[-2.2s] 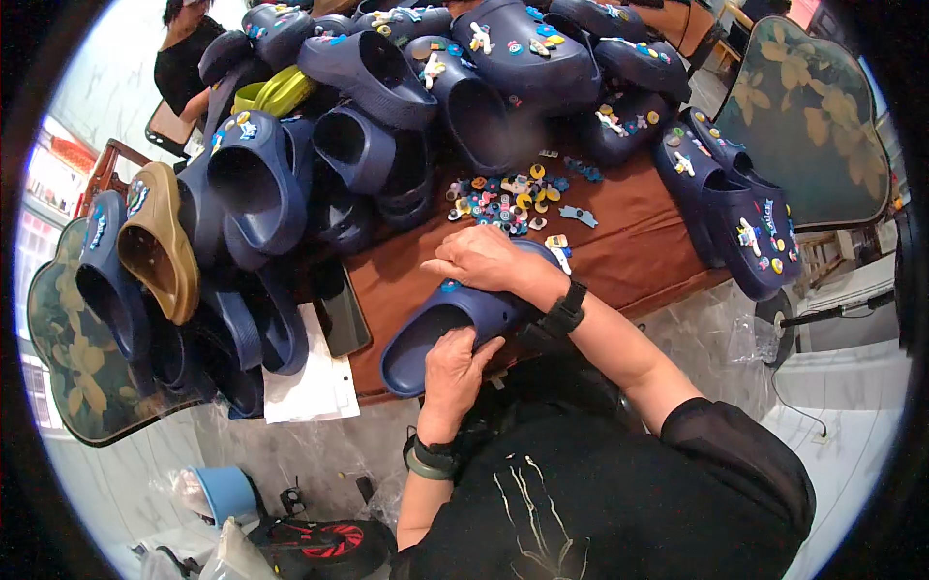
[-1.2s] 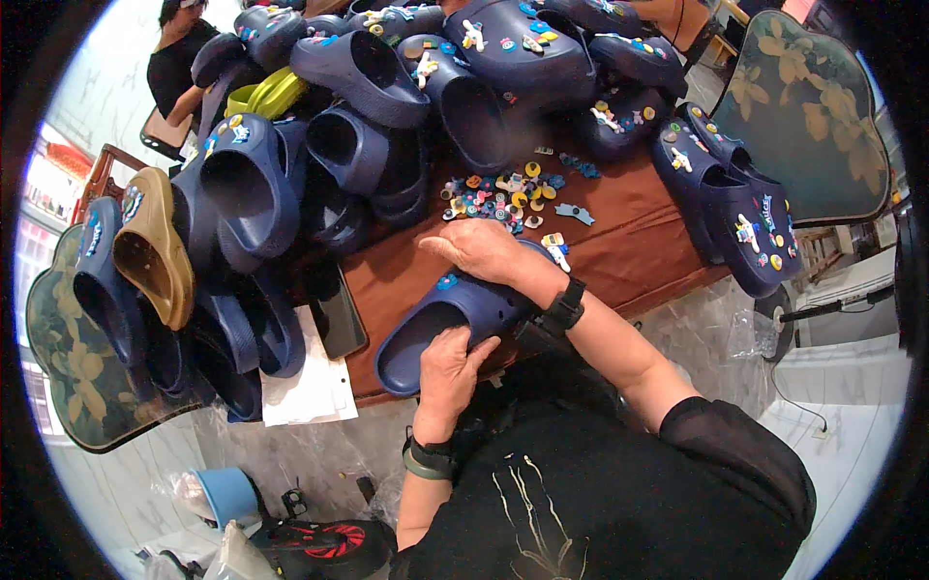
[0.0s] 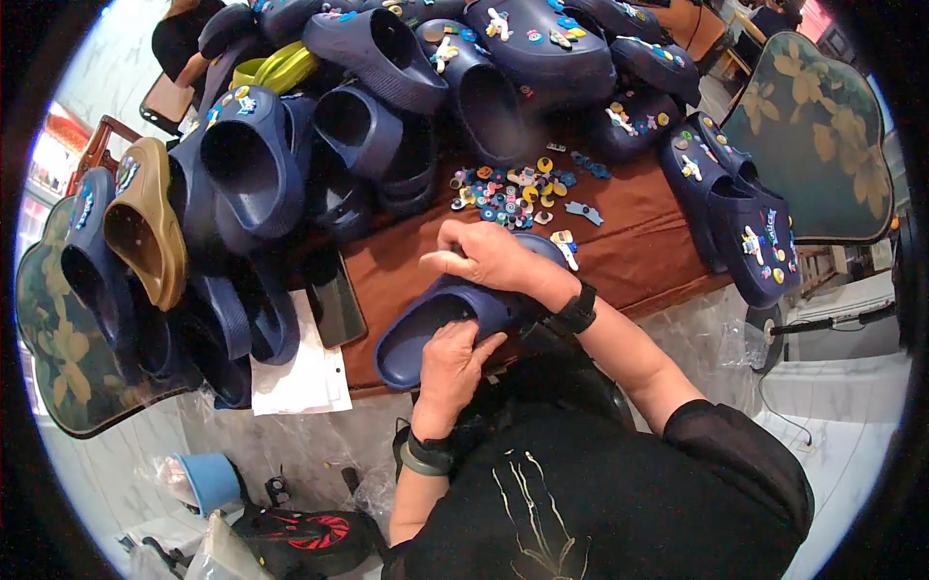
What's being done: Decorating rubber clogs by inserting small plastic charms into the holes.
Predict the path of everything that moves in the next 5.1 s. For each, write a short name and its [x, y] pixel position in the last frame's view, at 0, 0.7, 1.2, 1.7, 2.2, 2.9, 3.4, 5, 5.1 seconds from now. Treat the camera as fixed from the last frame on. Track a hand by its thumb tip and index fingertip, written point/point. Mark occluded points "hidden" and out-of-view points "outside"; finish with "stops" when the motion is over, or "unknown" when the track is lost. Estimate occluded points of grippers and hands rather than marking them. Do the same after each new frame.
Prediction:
blue Alice lettering charm: [584, 212] [584, 212] [584, 212] [582, 211] [603, 238] [483, 280] [497, 279] [471, 266] [471, 266]
left hand: [501, 336]/[475, 344] [502, 335]/[473, 343] [490, 336]/[469, 335] [493, 335]/[456, 349] [500, 343]/[469, 352] [508, 353]/[484, 355] [507, 352]/[481, 355] [495, 339]/[462, 352] [494, 339]/[460, 352]
right hand: [427, 263]/[446, 256] [582, 196]/[584, 191] [564, 254]/[568, 228] [589, 224]/[593, 209] [606, 248]/[607, 230] [503, 284]/[493, 275] [501, 283]/[485, 272] [592, 240]/[590, 231] [590, 246]/[589, 236]

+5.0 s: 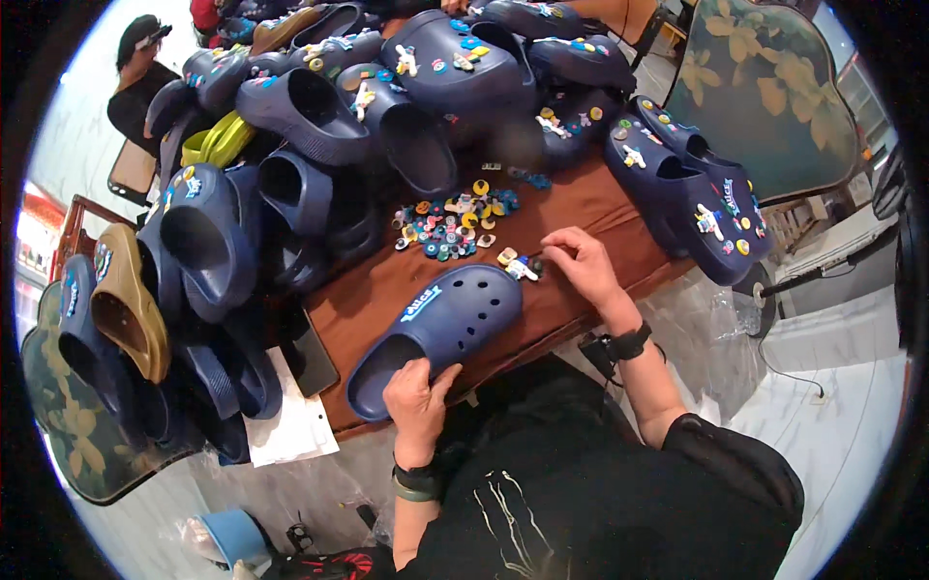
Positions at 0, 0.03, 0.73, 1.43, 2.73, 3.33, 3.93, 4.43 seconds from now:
white cartoon dog charm with blue hat: [520, 267] [520, 267] [472, 336] [470, 330] [467, 342] [472, 342] stops
small white and yellow charm: [507, 257] [507, 257] [507, 257] [507, 257] [510, 255] [475, 284] [467, 294] [461, 288]
right hand: [543, 252]/[540, 243] [542, 258]/[540, 249] [492, 335]/[481, 328] [488, 345]/[481, 324] [514, 261]/[514, 248] [486, 290]/[482, 280] [489, 318]/[495, 314] [497, 323]/[494, 313]

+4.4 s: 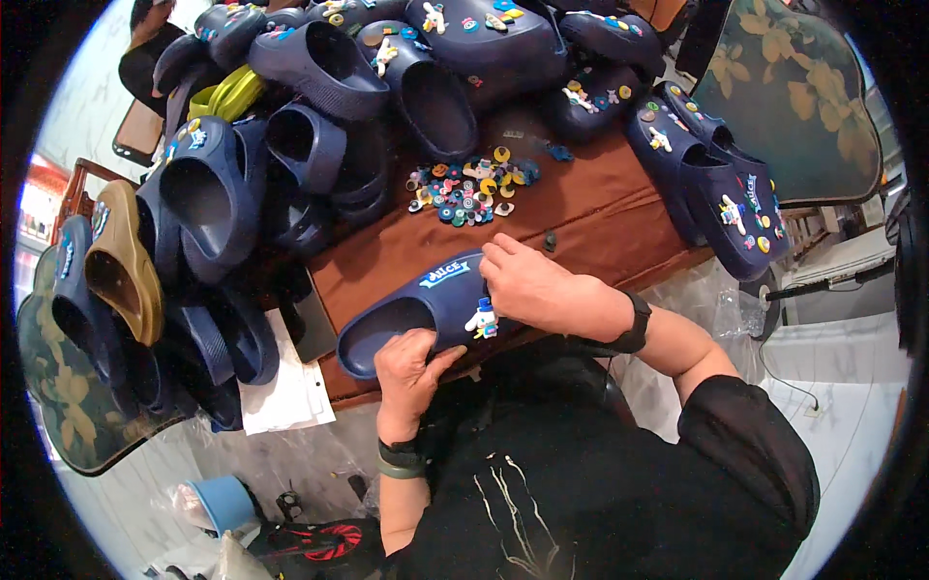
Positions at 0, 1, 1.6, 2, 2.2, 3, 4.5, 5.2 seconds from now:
blue Alice lettering charm: [444, 271] [419, 265] [423, 264] [424, 264] [423, 264] [424, 263] [426, 256] [424, 264]
white cartoon dog charm with blue hat: [483, 319] [467, 301] [472, 299] [471, 301] [471, 301] [470, 299] [475, 291] [470, 297]
small white and yellow charm: [474, 257] [462, 245] stops
small dark green charm: [550, 241] [553, 245] [486, 252] [485, 250] [486, 251] [487, 252] [491, 244] [488, 254]
left hand: [464, 350]/[431, 355] [451, 336]/[416, 354] [456, 337]/[420, 354] [456, 338]/[424, 352] [458, 337]/[425, 351] [458, 336]/[427, 349] [459, 329]/[429, 341] [454, 334]/[420, 349]
right hand: [507, 296]/[505, 285] [544, 251]/[555, 235] [496, 258]/[492, 253] [500, 296]/[490, 264] [499, 293]/[492, 273] [492, 286]/[491, 278] [519, 279]/[509, 258] [508, 309]/[504, 286]

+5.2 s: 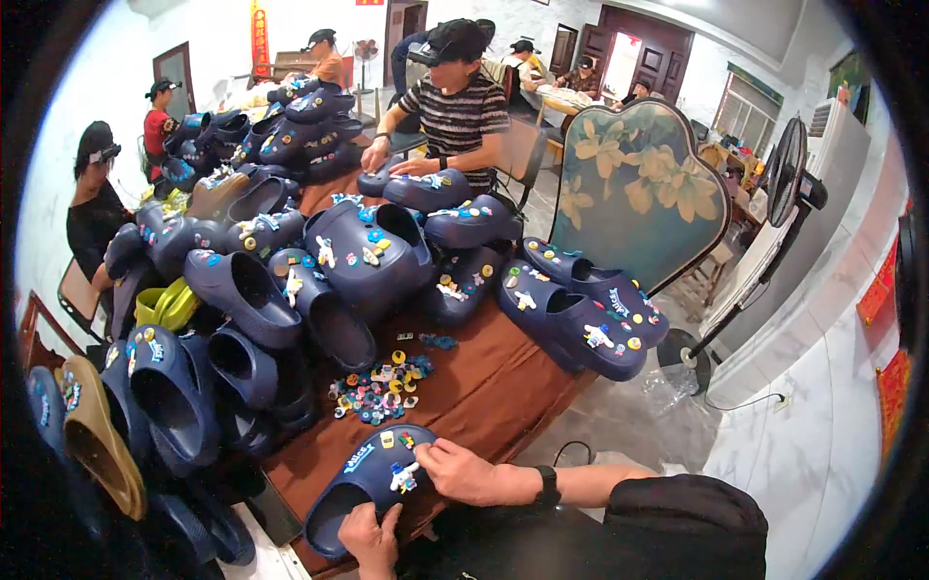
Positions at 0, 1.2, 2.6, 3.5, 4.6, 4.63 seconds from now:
navy rubber clog: [369, 483] [368, 483] [445, 496] [492, 481] [556, 235] [559, 240]
blue Alice lettering charm: [359, 457] [351, 455] [439, 471] [470, 471] hidden hidden
white cartoon dog charm with blue hat: [404, 476] [398, 470] [483, 503] [532, 479] hidden hidden
small white and yellow charm: [388, 438] [377, 435] [478, 456] [501, 434] hidden hidden
small dark green charm: [408, 439] [398, 433] [499, 458] hidden hidden hidden
left hand: [399, 507]/[375, 523] [373, 511]/[368, 511] [361, 538]/[358, 513] [425, 526]/[422, 478] [442, 505]/[425, 483] [444, 505]/[428, 484]
right hand: [437, 477]/[429, 461] [422, 452]/[424, 444] [504, 473]/[480, 445] [524, 441]/[486, 411] [592, 229]/[583, 226] [599, 236]/[591, 234]

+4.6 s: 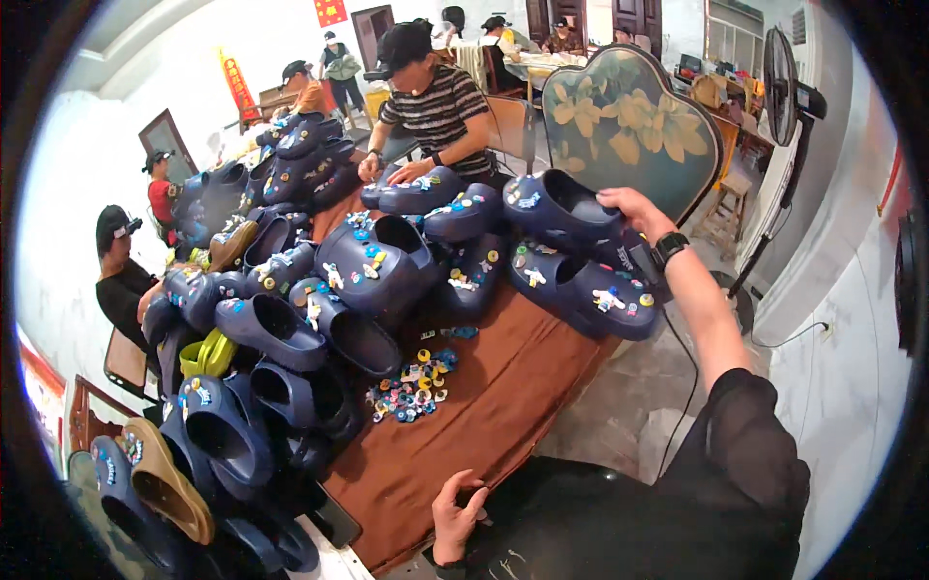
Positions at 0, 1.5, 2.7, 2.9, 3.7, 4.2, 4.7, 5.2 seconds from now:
navy rubber clog: [226, 431] [226, 431] [406, 510] [449, 463] [456, 458] [441, 469] stops
white cartoon dog charm: hidden hidden [430, 449] [464, 403] [472, 393] [449, 425] [443, 437] [458, 408]
left hand: [487, 489]/[470, 470] [279, 488]/[284, 473] [372, 529]/[381, 508] outside outside outside [497, 575]/[476, 542] outside/[542, 536]
right hand: [600, 195]/[594, 195] [487, 410]/[492, 405] [496, 401]/[494, 398] [501, 395]/[497, 391] [509, 396]/[498, 388] [494, 407]/[489, 401] [492, 414]/[487, 407] [501, 401]/[492, 395]

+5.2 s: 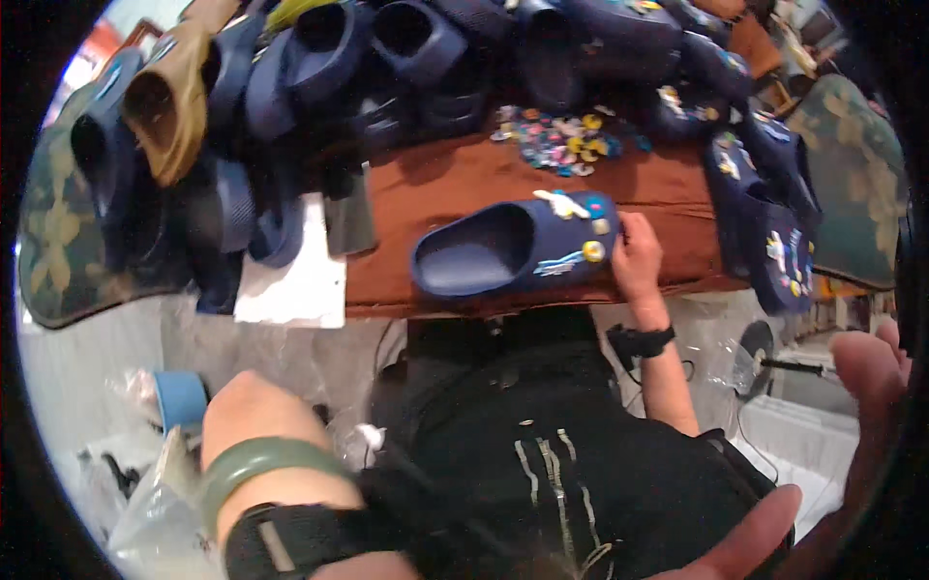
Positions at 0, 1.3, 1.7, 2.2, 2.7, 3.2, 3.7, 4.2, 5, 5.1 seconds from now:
navy rubber clog: [515, 246] [543, 240] [534, 235] [540, 232] [520, 229] [542, 219] [540, 214] [531, 211] stops
white cartoon dog charm: [562, 204] hidden [586, 195] [653, 179] [655, 171] stops
left hand: [682, 494]/[757, 413] [506, 296]/[469, 210] [513, 298]/[469, 214] [512, 280]/[462, 207] [491, 270]/[450, 210] [506, 274]/[455, 209] [508, 265]/[458, 203] [512, 271]/[450, 215] stops
right hand: [617, 233]/[616, 219] [545, 205]/[550, 197] [538, 205]/[563, 208] [545, 194]/[554, 171] [538, 182]/[542, 179] [549, 171]/[544, 170] [596, 173]/[594, 174] [555, 185]/[570, 168] [570, 184]/[574, 181] [571, 181]/[575, 177]

